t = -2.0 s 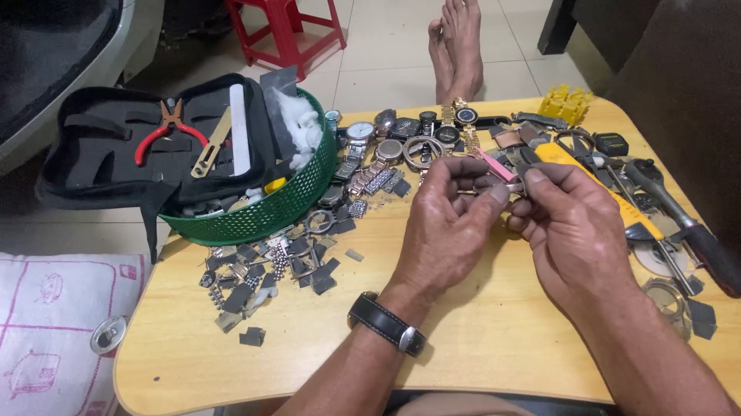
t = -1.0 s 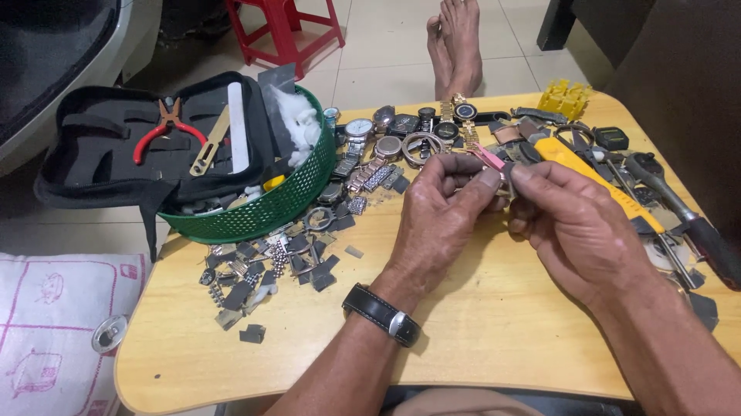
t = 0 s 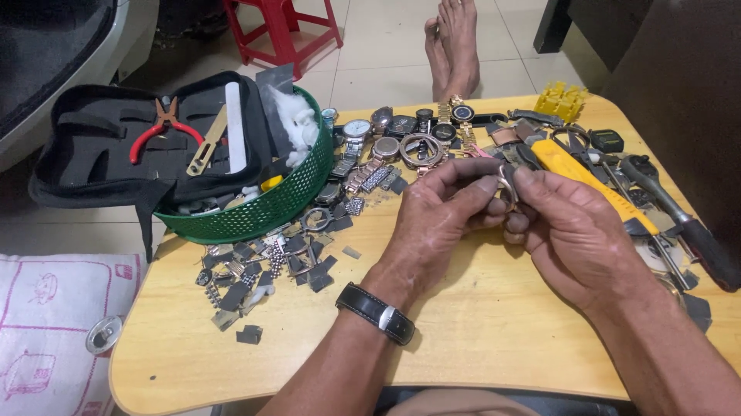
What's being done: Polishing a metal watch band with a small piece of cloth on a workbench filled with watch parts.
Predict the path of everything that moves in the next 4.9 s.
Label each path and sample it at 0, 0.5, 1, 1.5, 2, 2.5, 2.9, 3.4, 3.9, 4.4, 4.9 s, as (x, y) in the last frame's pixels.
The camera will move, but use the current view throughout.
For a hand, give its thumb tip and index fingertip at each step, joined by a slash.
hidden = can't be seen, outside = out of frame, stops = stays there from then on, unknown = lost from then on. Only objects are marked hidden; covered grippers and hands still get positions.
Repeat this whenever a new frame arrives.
rose-gold metal watch case: (504, 187) (507, 190) (511, 190) (506, 192) (504, 192) (513, 197) (511, 198) (501, 198) (494, 182) (486, 195) (481, 185)
small dark gray polishing cloth: (509, 173) (514, 175) (518, 162) (515, 166) (518, 172) (520, 167) (517, 172) (509, 174) (507, 170) (492, 177) (504, 176)
left hand: (490, 186)/(494, 164) (499, 186)/(500, 162) (530, 218)/(514, 149) (528, 216)/(517, 172) (526, 210)/(525, 200) (535, 223)/(529, 214) (530, 223)/(527, 190) (524, 218)/(518, 188) (502, 196)/(513, 197) (494, 208)/(505, 225) (494, 192)/(489, 186)
right hand: (527, 175)/(511, 184) (527, 175)/(500, 175) (540, 165)/(518, 176) (532, 170)/(521, 174) (536, 172)/(525, 164) (540, 167)/(525, 163) (537, 172)/(520, 166) (535, 170)/(512, 178) (527, 171)/(509, 177) (505, 174)/(507, 189) (519, 174)/(509, 177)

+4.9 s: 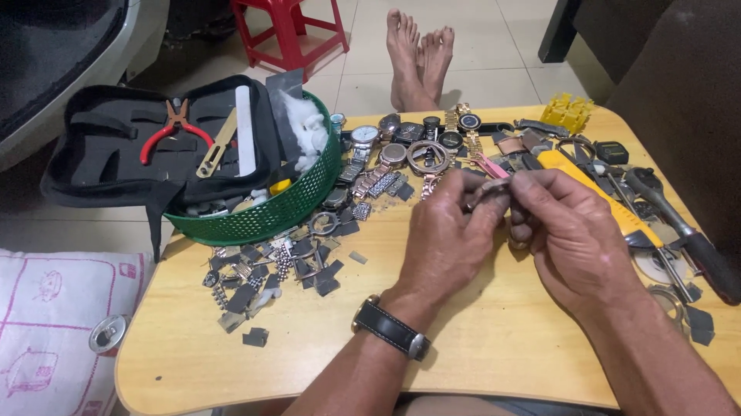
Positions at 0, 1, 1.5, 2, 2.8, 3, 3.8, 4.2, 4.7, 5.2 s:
rose-gold metal watch case: (487, 194) (489, 207) (487, 193) (491, 193) (480, 190) (477, 189) (489, 206) (481, 206) (486, 210) (489, 210)
small dark gray polishing cloth: (511, 185) (497, 189) (510, 190) (516, 182) (511, 190) (512, 187) (495, 192) (491, 202) (492, 199) (498, 197)
left hand: (501, 202)/(495, 195) (487, 214)/(489, 217) (497, 201)/(498, 203) (490, 200)/(493, 205) (474, 196)/(475, 186) (477, 200)/(472, 175) (479, 213)/(483, 206) (477, 214)/(483, 202) (476, 218)/(484, 211) (477, 215)/(487, 210)
right hand: (526, 183)/(515, 187) (513, 184)/(504, 200) (527, 188)/(513, 188) (537, 183)/(524, 180) (529, 188)/(518, 182) (533, 183)/(524, 175) (512, 192)/(508, 184) (504, 201)/(502, 188) (504, 201)/(503, 189) (509, 198)/(510, 187)

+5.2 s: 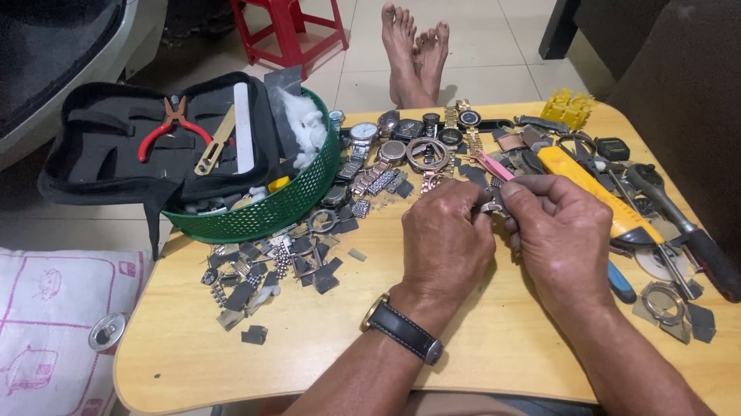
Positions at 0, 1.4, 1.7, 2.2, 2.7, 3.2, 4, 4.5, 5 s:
rose-gold metal watch case: (490, 207) (480, 204) (487, 209) (482, 206) (483, 198) (491, 200) (488, 201) (482, 192) (492, 190)
small dark gray polishing cloth: (499, 194) (489, 195) (500, 197) (494, 200) (508, 187) (509, 185) (503, 187) (497, 177) (510, 182)
left hand: (478, 213)/(488, 207) (468, 212)/(477, 202) (474, 213)/(485, 207) (477, 209)/(488, 211) (475, 204)/(484, 196) (483, 208)/(492, 198) (482, 209)/(491, 195) (485, 198)/(483, 189) (490, 199)/(493, 190)
right hand: (510, 195)/(511, 184) (499, 200)/(498, 191) (510, 198)/(511, 187) (506, 197)/(503, 186) (521, 184)/(521, 175) (516, 179)/(514, 181) (513, 188)/(507, 180) (509, 188)/(497, 179) (527, 188)/(505, 176)

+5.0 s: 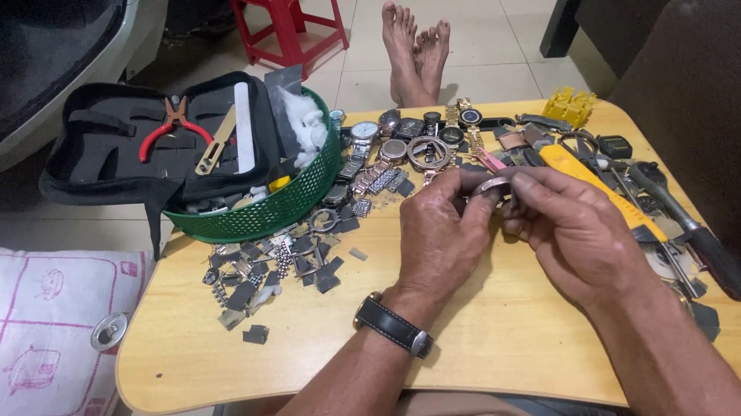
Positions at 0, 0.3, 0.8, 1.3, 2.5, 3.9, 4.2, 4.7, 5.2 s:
rose-gold metal watch case: (492, 187) (505, 200) (499, 195) (501, 209) (492, 203) (502, 195) (491, 188) stops
small dark gray polishing cloth: (511, 179) (518, 186) (512, 181) (508, 196) (490, 191) (511, 175) (512, 176) (531, 168) (514, 180)
left hand: (491, 197)/(493, 187) (498, 206)/(509, 192) (492, 208)/(497, 192) (493, 213)/(509, 197) (489, 206)/(497, 202) (489, 203)/(494, 193) (493, 187)/(492, 168) (497, 189)/(488, 186) (492, 197)/(492, 185)
right hand: (528, 185)/(506, 174) (531, 182)/(519, 185) (529, 185)/(514, 183) (521, 192)/(517, 188) (508, 194)/(507, 186) (533, 176)/(513, 173) (527, 178)/(511, 182) (551, 162)/(536, 164) (527, 182)/(514, 175)

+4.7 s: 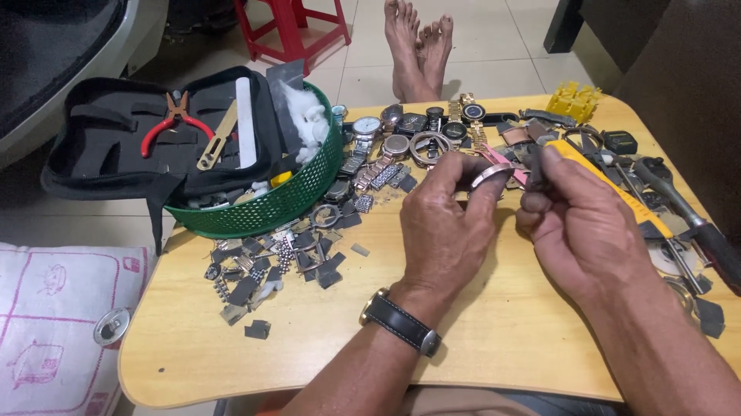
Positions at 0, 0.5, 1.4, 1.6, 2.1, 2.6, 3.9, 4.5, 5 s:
rose-gold metal watch case: (491, 177) (490, 181) (490, 197) (496, 200) (500, 193) (504, 185) (492, 183) (499, 186) (513, 186)
small dark gray polishing cloth: (534, 161) (516, 173) (500, 181) (505, 178) (513, 173) (520, 163) (509, 170) (516, 175) (524, 158)
left hand: (499, 181)/(490, 179) (494, 190)/(494, 178) (483, 203)/(489, 198) (483, 202)/(487, 206) (494, 216)/(506, 179) (490, 183)/(492, 164) (480, 179)/(468, 140) (495, 183)/(483, 153) (513, 190)/(508, 160)
right hand: (553, 154)/(539, 157) (529, 175)/(516, 168) (515, 178)/(508, 181) (518, 175)/(514, 177) (528, 175)/(520, 168) (531, 168)/(523, 161) (523, 174)/(510, 174) (533, 176)/(514, 175) (543, 159)/(523, 176)

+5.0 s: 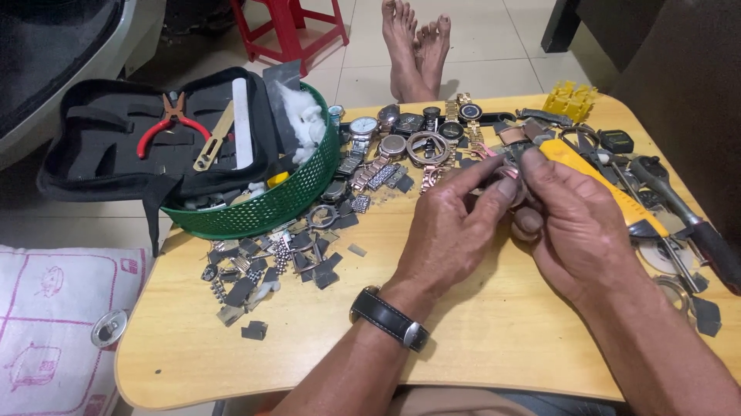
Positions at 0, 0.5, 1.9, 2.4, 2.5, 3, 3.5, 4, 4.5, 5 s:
rose-gold metal watch case: (509, 185) (512, 196) (499, 193) (503, 195) (508, 196) (503, 195) (504, 199) (507, 202) (502, 200) (498, 196)
left hand: (508, 189)/(504, 159) (505, 191)/(512, 169) (507, 216)/(482, 146) (513, 215)/(488, 150) (519, 215)/(495, 148) (522, 213)/(500, 151) (513, 215)/(492, 153) (519, 218)/(496, 151) (513, 216)/(490, 149) (507, 211)/(482, 147)
right hand: (538, 158)/(519, 175) (534, 160)/(517, 182) (525, 165)/(512, 180) (530, 160)/(514, 181) (540, 154)/(517, 176) (535, 159)/(522, 172) (532, 168)/(515, 171) (531, 165)/(516, 162) (525, 168)/(512, 164) (522, 172)/(507, 157)

